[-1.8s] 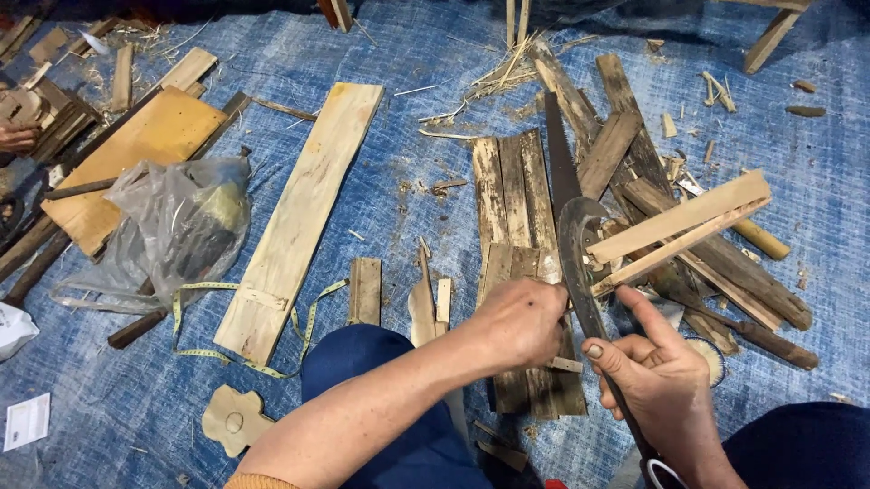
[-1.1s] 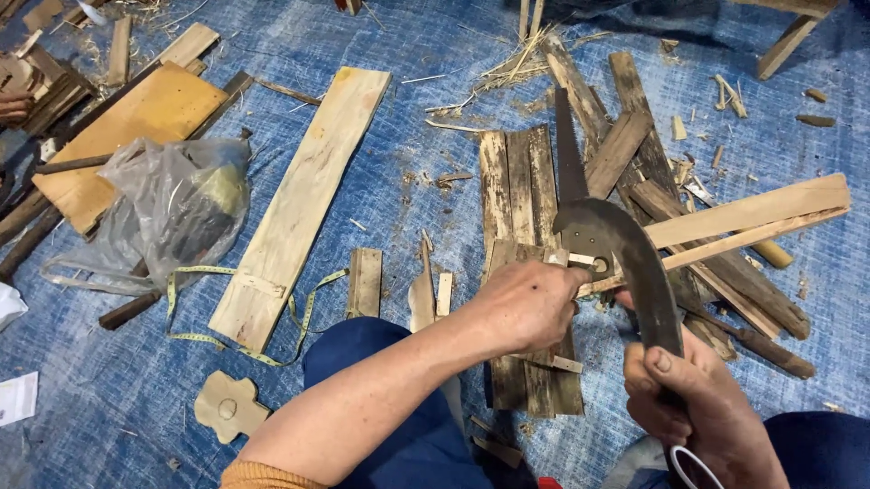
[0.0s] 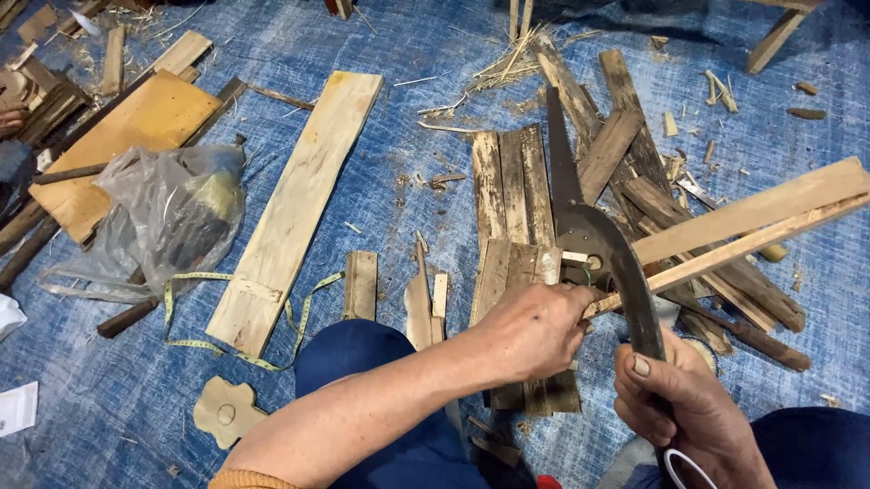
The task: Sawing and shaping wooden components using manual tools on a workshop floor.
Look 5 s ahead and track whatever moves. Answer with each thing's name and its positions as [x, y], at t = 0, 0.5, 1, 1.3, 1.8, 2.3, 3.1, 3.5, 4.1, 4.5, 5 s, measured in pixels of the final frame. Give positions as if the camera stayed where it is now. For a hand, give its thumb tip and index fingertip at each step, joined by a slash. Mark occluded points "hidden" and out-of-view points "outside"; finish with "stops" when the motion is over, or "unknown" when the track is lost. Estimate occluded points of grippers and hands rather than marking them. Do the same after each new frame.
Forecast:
curved billhook knife: [642, 319] [639, 309] [667, 320] [595, 333] [600, 330] [592, 335] [668, 321] [661, 320] [658, 322] stops
pale split wooden board: [727, 242] [723, 273] [703, 236] [708, 243] [702, 239] [691, 249] [705, 260] [703, 261] [700, 264] [691, 272] [698, 276]
left hand: [568, 326]/[588, 303] [556, 332]/[598, 303] [542, 297]/[564, 293] [543, 318]/[544, 323] [543, 323]/[547, 323] [531, 324]/[532, 334] [536, 310]/[569, 286] [546, 316]/[573, 287] [547, 326]/[573, 299] [560, 346]/[572, 316] [564, 354]/[577, 328]
right hand: [630, 359]/[614, 318] [635, 336]/[617, 332] [713, 330]/[646, 338] [600, 373]/[629, 291] [600, 367]/[626, 298] [592, 374]/[620, 300] [731, 329]/[639, 310] [722, 324]/[628, 389] [700, 336]/[646, 340] [691, 348]/[651, 358] [702, 353]/[656, 367]

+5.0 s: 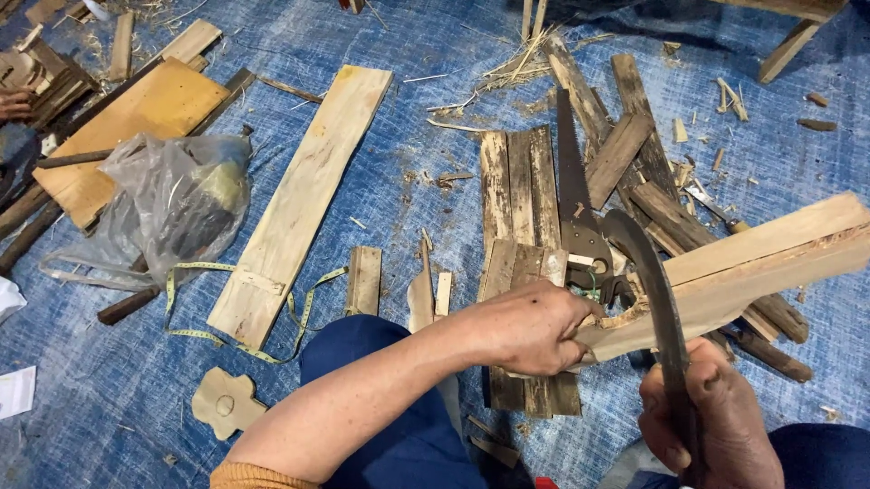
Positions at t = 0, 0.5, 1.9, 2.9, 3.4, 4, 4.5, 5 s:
pale split wooden board: [718, 281] [727, 285] [725, 300] [732, 324] [728, 291] [731, 306] [742, 327] [736, 310]
left hand: [577, 355]/[590, 330] [567, 352]/[576, 343] [570, 330]/[567, 340] [581, 330]/[590, 329] [575, 310]/[598, 304] [585, 324]/[609, 299] [592, 341]/[608, 321] [569, 312]/[609, 306]
right hand: [719, 359]/[669, 372] [713, 353]/[667, 355] [692, 348]/[661, 357] [697, 352]/[649, 320] [726, 352]/[669, 345] [716, 353]/[661, 333] [721, 352]/[674, 396] [709, 362]/[675, 394]

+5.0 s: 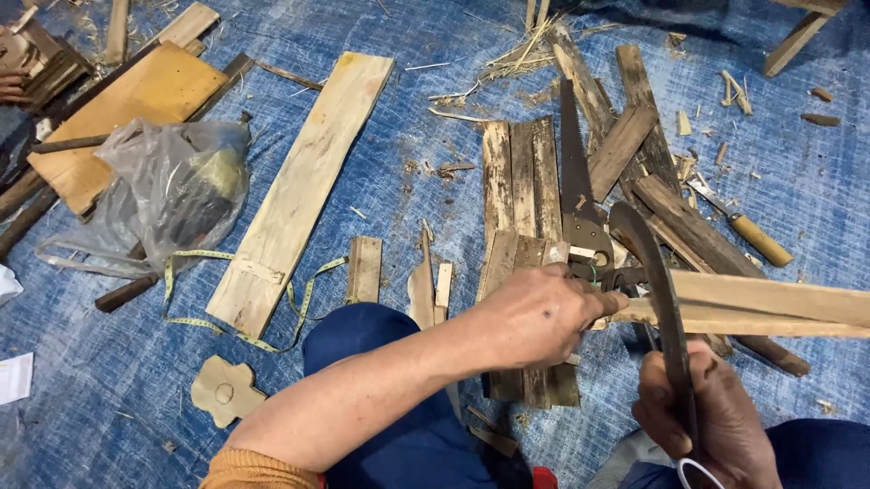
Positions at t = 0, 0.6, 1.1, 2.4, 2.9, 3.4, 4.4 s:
curved billhook knife: [670, 323] [663, 326] [668, 316] [663, 323] [661, 324] [654, 326] [650, 327]
pale split wooden board: [734, 307] [731, 291] [727, 342] [729, 312] [729, 322] [718, 272] [724, 307]
left hand: [567, 309]/[607, 302] [567, 314]/[603, 304] [595, 331]/[609, 313] [583, 330]/[591, 326] [569, 329]/[594, 328] [552, 315]/[577, 309] [559, 321]/[583, 323]
right hand: [707, 359]/[671, 390] [680, 348]/[660, 362] [692, 333]/[671, 342] [675, 342]/[643, 327] [688, 347]/[665, 368] [672, 343]/[636, 323] [660, 344]/[648, 370]

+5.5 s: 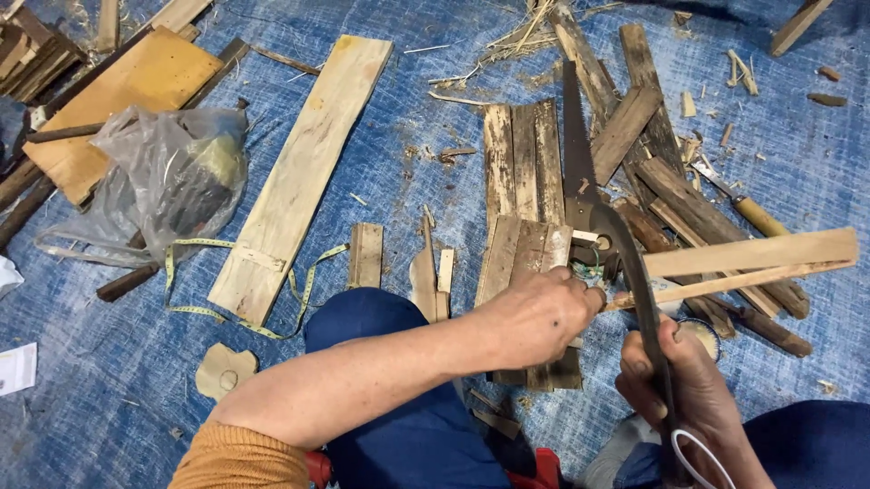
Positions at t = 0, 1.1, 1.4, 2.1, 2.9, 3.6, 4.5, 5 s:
pale split wooden board: [720, 272] [726, 252] [719, 263] [727, 306] [717, 256] [722, 281] [720, 241] [718, 274]
left hand: [570, 313]/[574, 314] [551, 296]/[565, 298] [566, 292]/[565, 308] [583, 325]/[587, 312] [556, 295]/[588, 290] [581, 326]/[579, 319] [564, 286]/[584, 287] [579, 320]/[579, 313]
right hand: [675, 317]/[639, 322] [679, 323]/[634, 298] [674, 316]/[639, 316] [683, 295]/[628, 287] [690, 318]/[646, 311] [675, 299]/[625, 293] [682, 316]/[641, 303] [680, 299]/[625, 287]

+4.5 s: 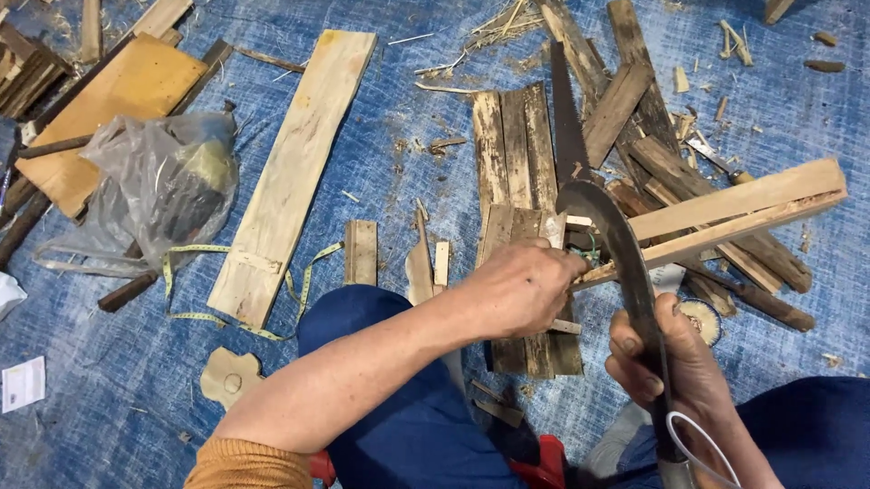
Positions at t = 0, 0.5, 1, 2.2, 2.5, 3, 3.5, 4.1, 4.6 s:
curved billhook knife: [639, 299] [637, 302] [640, 300] [638, 302] [637, 299] [636, 297] [832, 245] [654, 310] [672, 281]
pale split wooden board: [707, 225] [706, 259] [716, 273] [705, 242] [711, 252] [710, 251] [642, 204] [649, 148] [607, 188]
left hand: [552, 278]/[573, 278] [569, 311]/[569, 305] [555, 292]/[581, 291] [546, 299]/[567, 305] [550, 291]/[570, 290] [556, 286]/[572, 284] [538, 266]/[547, 258] [616, 275]/[606, 228] [619, 305]/[605, 235]
right hand: [669, 303]/[630, 292] [669, 286]/[615, 276] [671, 294]/[611, 274] [669, 286]/[618, 272] [667, 287]/[616, 272] [672, 285]/[616, 270] [857, 312]/[744, 288] [669, 277]/[632, 280] [650, 318]/[638, 263]

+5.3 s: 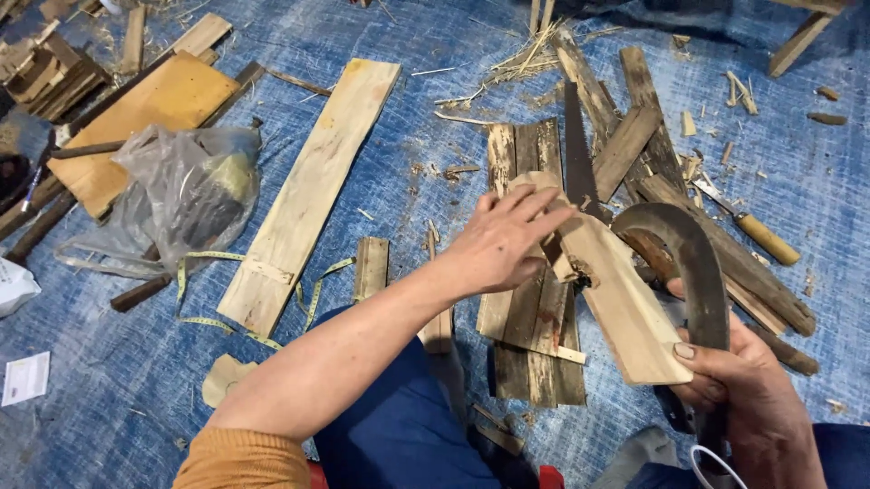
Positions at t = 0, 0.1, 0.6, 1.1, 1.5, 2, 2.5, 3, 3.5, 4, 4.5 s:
curved billhook knife: [707, 306] [701, 306] [706, 300] [658, 323] [624, 338] [608, 341] stops
pale split wooden board: [598, 272] [599, 272] [603, 297] [587, 279] [594, 296] [630, 327] [632, 328] [634, 329] [641, 326] stops
left hand: [532, 264]/[569, 211] [541, 262]/[583, 209] [549, 269]/[571, 261] [568, 309]/[540, 293] [559, 312]/[557, 302] [579, 336]/[555, 329] [581, 335]/[540, 318] [580, 330]/[547, 327] [588, 333]/[568, 330] [587, 335]/[565, 339] [585, 338]/[571, 342]
right hand: [682, 356]/[674, 286] [677, 358]/[667, 286] [717, 328]/[670, 294] [682, 387]/[651, 357] [646, 381]/[633, 309] [623, 376]/[638, 298] [612, 380]/[621, 304] [612, 379]/[620, 306] [619, 374]/[622, 306] [611, 369]/[616, 315] [609, 370]/[617, 322]

